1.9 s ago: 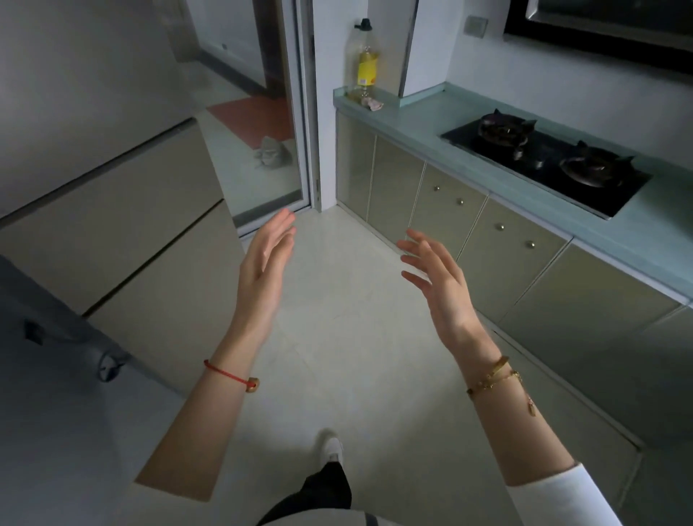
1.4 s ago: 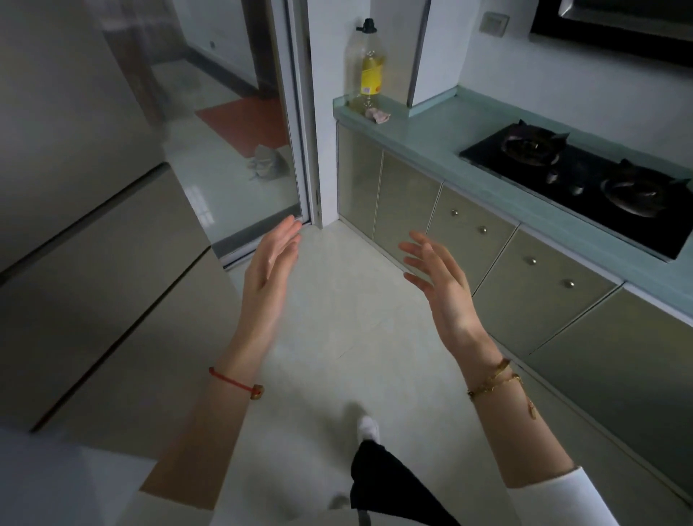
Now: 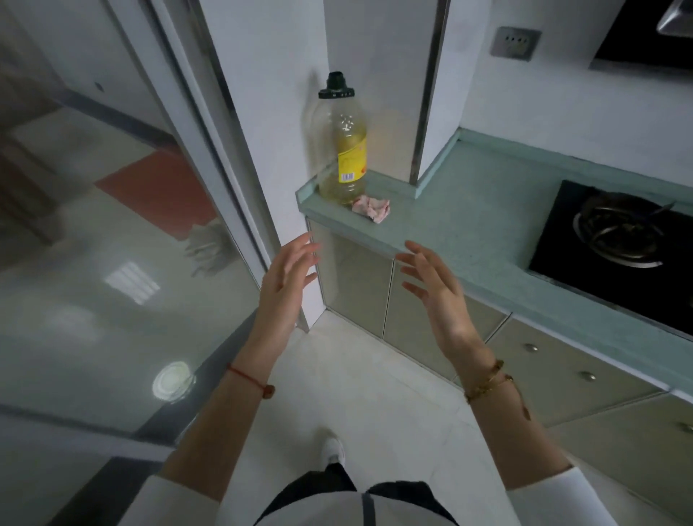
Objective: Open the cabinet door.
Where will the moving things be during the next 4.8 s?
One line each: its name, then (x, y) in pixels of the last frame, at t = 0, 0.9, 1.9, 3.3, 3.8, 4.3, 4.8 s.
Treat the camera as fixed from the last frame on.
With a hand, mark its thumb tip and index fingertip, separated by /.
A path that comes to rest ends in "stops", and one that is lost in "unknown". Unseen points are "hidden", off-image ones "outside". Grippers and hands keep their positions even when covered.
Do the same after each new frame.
olive cabinet door (left-hinged): (354, 282) (354, 282) (351, 287) (289, 300) (287, 302) (287, 313) (287, 313)
left hand: (307, 255)/(311, 237) (362, 251)/(365, 250) (366, 267)/(367, 253) (261, 305)/(248, 293) (257, 300)/(239, 287) (289, 303)/(286, 292) (368, 281)/(369, 268)
right hand: (417, 258)/(404, 246) (405, 260)/(400, 251) (394, 283)/(396, 268) (256, 290)/(245, 282) (251, 288)/(239, 273) (298, 289)/(294, 276) (383, 285)/(385, 272)

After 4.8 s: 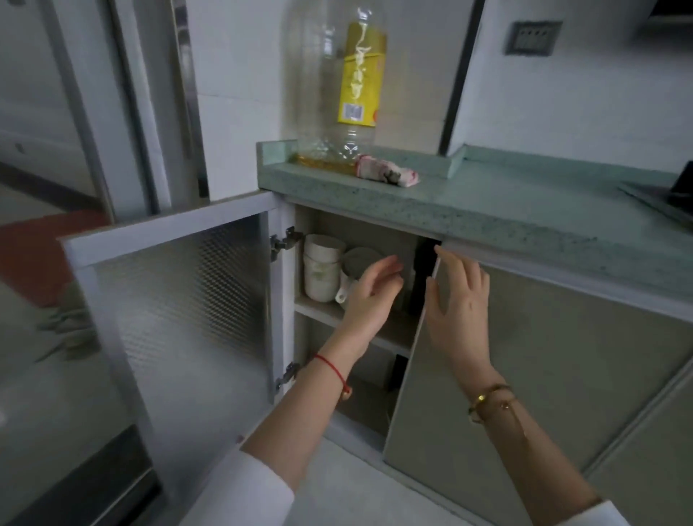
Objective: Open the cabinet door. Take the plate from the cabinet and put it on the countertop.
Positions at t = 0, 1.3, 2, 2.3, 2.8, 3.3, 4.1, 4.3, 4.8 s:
olive cabinet door (right-hinged): (531, 385) (533, 498) outside outside outside stops
left hand: (400, 278)/(398, 257) (550, 479)/(552, 442) outside outside (562, 489)/(579, 460) (384, 374)/(389, 361) (390, 403)/(390, 396) (396, 406)/(396, 401) (389, 412)/(393, 405)
right hand: (436, 282)/(441, 251) (569, 430)/(614, 403) outside outside outside (445, 403)/(449, 396) (446, 435)/(448, 435) (452, 440)/(451, 439) (448, 445)/(446, 450)

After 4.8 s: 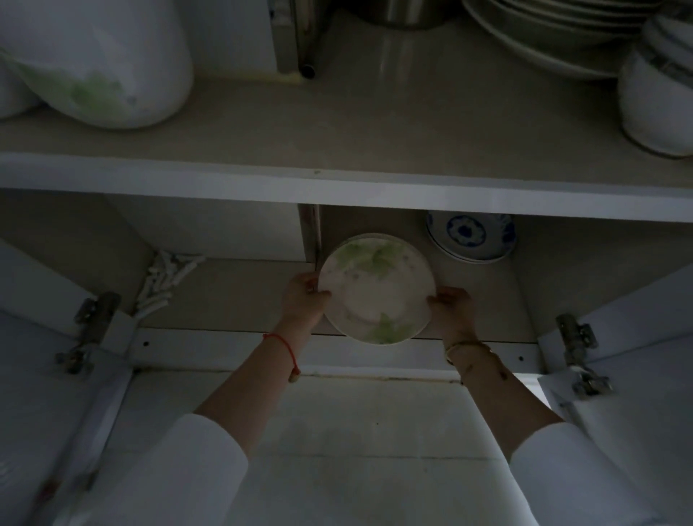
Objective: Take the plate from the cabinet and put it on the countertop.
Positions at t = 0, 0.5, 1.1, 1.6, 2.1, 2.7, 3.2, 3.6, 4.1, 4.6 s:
white plate with green leaf pattern: (377, 289) (385, 317) hidden hidden hidden hidden hidden hidden hidden hidden
left hand: (327, 300)/(330, 283) (307, 336)/(322, 295) unknown
right hand: (430, 307)/(429, 314) (454, 327)/(462, 310) unknown

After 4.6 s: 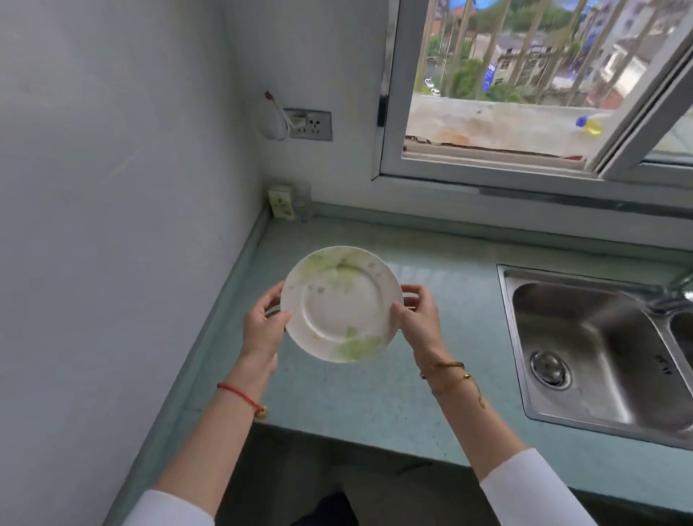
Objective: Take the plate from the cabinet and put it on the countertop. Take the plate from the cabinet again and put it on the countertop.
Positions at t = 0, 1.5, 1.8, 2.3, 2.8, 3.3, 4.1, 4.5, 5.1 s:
white plate with green leaf pattern: (342, 304) (324, 252) (324, 251) (324, 250) (324, 250) (324, 250) hidden hidden hidden
left hand: (288, 319)/(288, 285) (291, 257)/(291, 241) (291, 257)/(291, 242) (294, 246)/(287, 234) (300, 269)/(291, 254) (304, 482)/(276, 459) unknown
right hand: (397, 306)/(397, 290) (356, 256)/(356, 247) (356, 254)/(356, 245) (363, 237)/(365, 232) (372, 257)/(367, 248) (378, 382)/(358, 367) unknown

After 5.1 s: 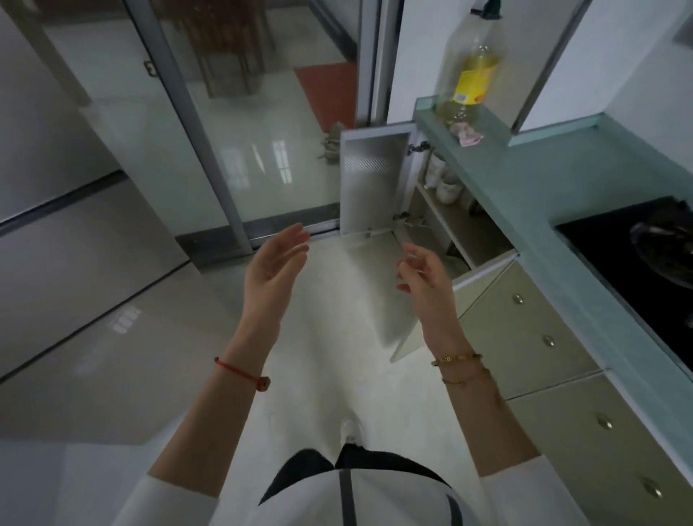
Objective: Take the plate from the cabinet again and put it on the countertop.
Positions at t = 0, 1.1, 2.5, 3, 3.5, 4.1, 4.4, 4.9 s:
white plate with green leaf pattern: hidden (426, 155) (446, 263) (449, 269) (446, 266) (422, 249) (422, 217) (445, 163)
left hand: (304, 257)/(302, 229) (390, 126)/(399, 118) (435, 254)/(439, 251) (437, 259)/(442, 260) (434, 258)/(439, 257) (405, 238)/(415, 233) (402, 208)/(415, 201) (425, 151)/(446, 141)
right hand: (403, 265)/(401, 247) (426, 165)/(434, 161) (450, 282)/(451, 280) (454, 282)/(457, 284) (450, 277)/(455, 278) (429, 266)/(438, 264) (428, 239)/(439, 231) (441, 192)/(461, 185)

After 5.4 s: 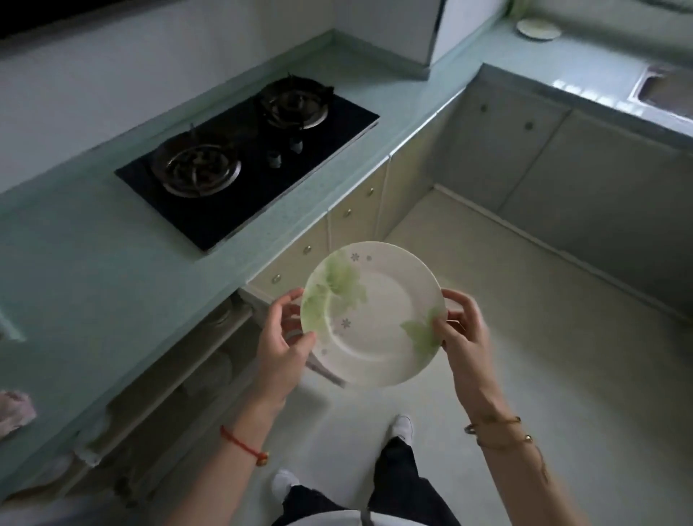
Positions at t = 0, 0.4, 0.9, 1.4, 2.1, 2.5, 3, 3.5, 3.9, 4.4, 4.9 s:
white plate with green leaf pattern: (374, 313) (519, 229) (562, 144) (591, 64) (618, 12) (610, 7) (597, 28) (590, 48) (589, 48) (595, 39) (595, 39)
left hand: (316, 335)/(306, 294) (461, 236)/(459, 199) (516, 142)/(519, 115) (552, 61)/(558, 39) (590, 11)/outside (585, 4)/outside (573, 28)/(574, 20) (569, 45)/(570, 37) (570, 43)/(571, 37) (585, 4)/(581, 3) outside
right hand: (431, 320)/(435, 293) (576, 245)/(583, 222) (607, 162)/(617, 141) (630, 77)/(639, 61) (652, 16)/(656, 9) (638, 13)/(642, 11) (621, 32)/(625, 30) (613, 53)/(615, 51) (610, 55)/(612, 54) (621, 19)/(619, 24) outside

